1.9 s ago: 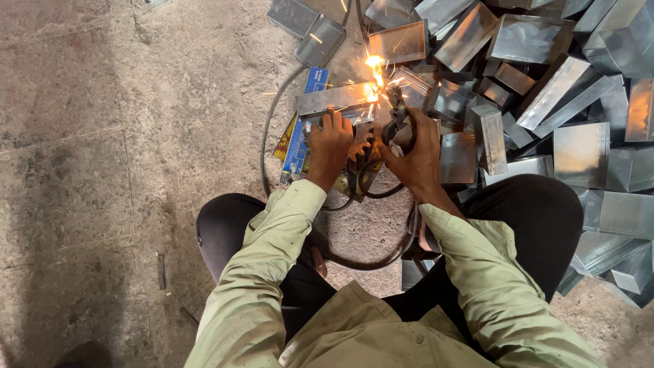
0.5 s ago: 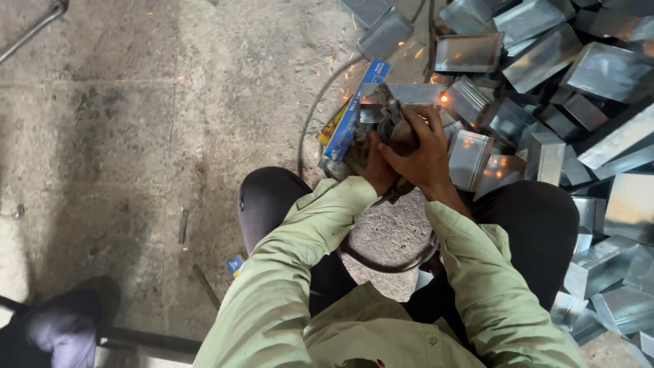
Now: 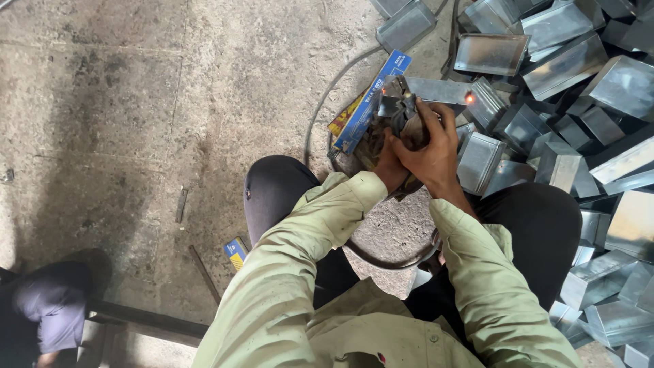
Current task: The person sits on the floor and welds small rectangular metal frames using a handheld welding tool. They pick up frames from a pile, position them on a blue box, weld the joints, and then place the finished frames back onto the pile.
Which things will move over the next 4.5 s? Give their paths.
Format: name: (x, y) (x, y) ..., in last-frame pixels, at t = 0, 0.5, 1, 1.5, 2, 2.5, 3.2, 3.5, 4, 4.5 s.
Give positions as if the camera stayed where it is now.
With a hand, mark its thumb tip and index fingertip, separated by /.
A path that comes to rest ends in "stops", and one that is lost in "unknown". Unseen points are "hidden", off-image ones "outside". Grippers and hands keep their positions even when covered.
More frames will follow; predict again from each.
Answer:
welding electrode holder with cable: (410, 121) (409, 116) (425, 109) (531, 118) (579, 130) (626, 132) outside outside (604, 153) (482, 146)
small rectangular sheet-metal frame: (427, 97) (430, 95) (432, 94) (408, 102) (394, 119) outside outside stops
small rectangular sheet-metal frame: (478, 163) (478, 163) (478, 163) (478, 163) (478, 163) (478, 163) (477, 149) (472, 153) (476, 94) (419, 114)
left hand: (388, 126)/(421, 126) (395, 130)/(421, 130) (421, 148)/(427, 140) (418, 107)/(420, 97) (402, 97)/(400, 98) outside (490, 183)/(472, 168) (474, 178)/(470, 169) (440, 116)/(432, 78) (396, 123)/(401, 89)
right hand: (396, 137)/(419, 99) (399, 137)/(414, 97) (412, 126)/(437, 91) (511, 124)/(554, 107) (553, 133)/(600, 121) (612, 139)/(647, 129) outside outside (606, 152)/(604, 144) (452, 155)/(502, 129)

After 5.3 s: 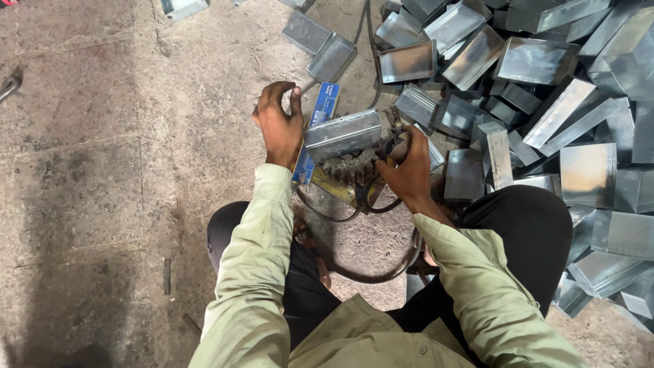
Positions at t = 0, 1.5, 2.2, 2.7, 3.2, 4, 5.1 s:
welding electrode holder with cable: (396, 145) (399, 144) (335, 157) (337, 155) (377, 130) (456, 126) (412, 142)
small rectangular sheet-metal frame: (343, 135) (343, 135) (343, 135) (343, 135) (343, 135) (346, 129) (349, 119)
left hand: (296, 92)/(293, 88) (282, 88)/(281, 88) (230, 83)/(235, 79) (231, 80)/(237, 78) (237, 83)/(236, 77) (354, 142)/(355, 140) (354, 142)/(353, 129)
right hand: (378, 161)/(405, 126) (377, 156)/(406, 125) (329, 179)/(337, 139) (329, 178)/(337, 139) (360, 149)/(388, 115) (432, 139)/(474, 112) (392, 160)/(416, 122)

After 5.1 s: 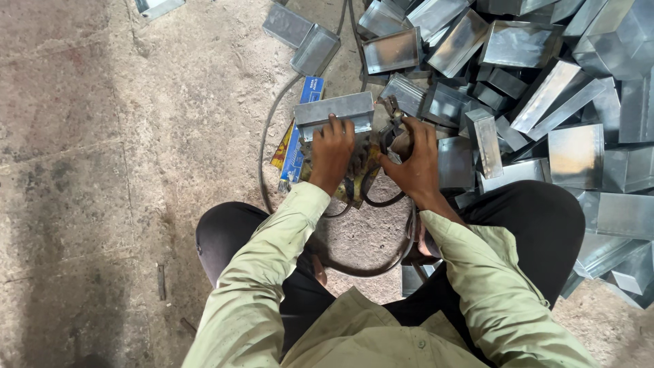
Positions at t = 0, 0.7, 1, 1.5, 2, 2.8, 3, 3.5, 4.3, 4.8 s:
welding electrode holder with cable: (400, 137) (400, 136) (400, 136) (402, 136) (401, 132) (401, 132) (410, 126) (330, 141) (325, 139) (330, 133)
small rectangular sheet-metal frame: (334, 114) (341, 115) (339, 115) (339, 115) (339, 115) (337, 115) (337, 117) (353, 112) (354, 107) (347, 108)
left hand: (341, 137)/(339, 124) (349, 150)/(343, 151) (348, 150)/(341, 150) (346, 151)/(341, 151) (346, 150)/(341, 150) (346, 148)/(340, 153) (353, 148)/(345, 144) (360, 158)/(372, 149) (346, 152)/(369, 143) (361, 154)/(373, 144)
right hand: (379, 156)/(403, 117) (382, 156)/(405, 118) (382, 156)/(405, 118) (385, 147)/(395, 129) (386, 152)/(406, 116) (386, 144)/(403, 118) (389, 143)/(421, 109) (328, 163)/(332, 124) (324, 159)/(327, 124) (328, 157)/(327, 124)

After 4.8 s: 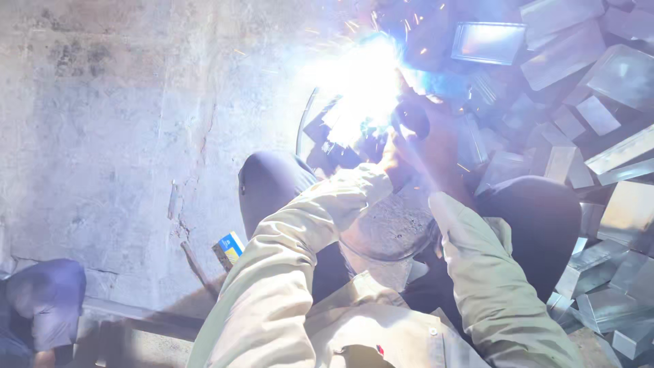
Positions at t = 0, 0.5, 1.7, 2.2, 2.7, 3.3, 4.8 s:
welding electrode holder with cable: (411, 110) (488, 98) outside outside outside (497, 145) (471, 122)
small rectangular sheet-metal frame: (416, 91) (409, 89) outside hidden hidden hidden hidden
small rectangular sheet-metal frame: (471, 142) (471, 142) (471, 142) (473, 136) (527, 104) (406, 112) (410, 103)
left hand: (419, 142)/(432, 136) (408, 118)/(414, 104) (491, 65)/(501, 54) (457, 160)/(452, 161) (518, 109)/(525, 69) (404, 128)/(431, 90) (429, 140)/(427, 114)
right hand: (399, 135)/(413, 100) (464, 101)/(508, 81) outside outside outside (466, 153)/(521, 128) (446, 139)/(487, 108)

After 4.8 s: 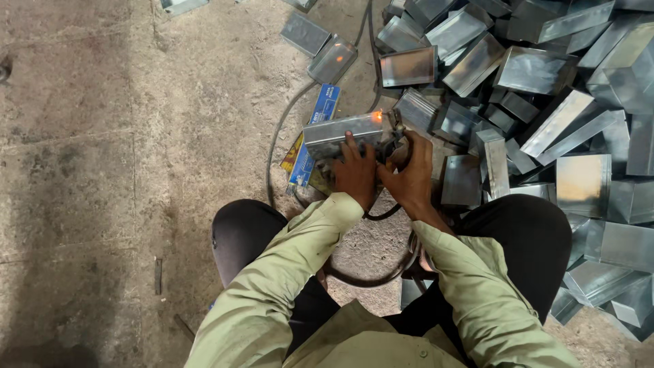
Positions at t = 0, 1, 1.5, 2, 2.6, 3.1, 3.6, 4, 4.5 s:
welding electrode holder with cable: (398, 145) (402, 140) (349, 148) (342, 151) (335, 157) (394, 123) (463, 126) (476, 141) (446, 138)
small rectangular sheet-metal frame: (344, 137) (346, 137) (358, 132) (357, 134) (349, 132) (339, 137) (361, 122) (357, 130) (363, 124)
left hand: (373, 165)/(364, 142) (384, 165)/(365, 147) (353, 188)/(340, 165) (349, 191)/(336, 168) (344, 192)/(336, 172) (358, 154)/(354, 136) (363, 136)/(367, 129) (363, 136)/(349, 103) (354, 126)/(356, 119)
right hand: (381, 164)/(406, 131) (380, 156)/(411, 127) (343, 173)/(352, 134) (337, 176)/(344, 138) (328, 173)/(328, 140) (372, 139)/(403, 109) (437, 139)/(481, 112) (449, 152)/(492, 127) (420, 153)/(454, 126)

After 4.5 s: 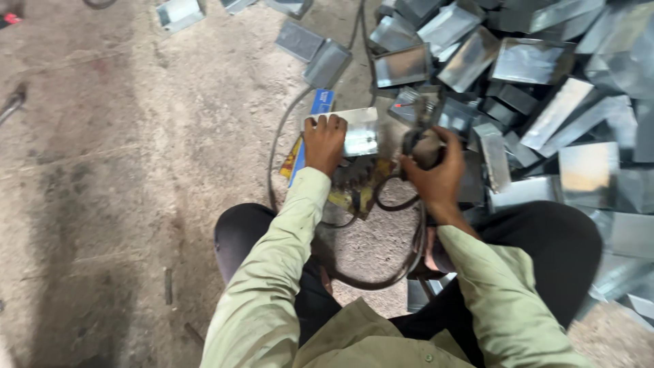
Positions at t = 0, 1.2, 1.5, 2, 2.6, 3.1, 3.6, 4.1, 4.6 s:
welding electrode holder with cable: (425, 141) (406, 149) (406, 151) (405, 150) (418, 145) (413, 148) (347, 147) (336, 151) (339, 146)
small rectangular sheet-metal frame: (342, 133) (343, 128) (343, 133) (342, 132) (345, 129) (345, 129) (360, 132) (363, 130) hidden
left hand: (338, 135)/(340, 128) (358, 165)/(353, 161) (357, 166)/(350, 163) (358, 171)/(354, 165) (359, 163)/(355, 156) (364, 166)/(361, 150) (372, 167)/(376, 162) (348, 161)/(372, 149) (350, 170)/(364, 164)
right hand: (401, 158)/(432, 129) (389, 171)/(411, 140) (392, 171)/(416, 141) (390, 172)/(412, 139) (398, 159)/(427, 133) (393, 162)/(420, 135) (339, 172)/(341, 134) (331, 173)/(335, 137) (330, 166)/(333, 132)

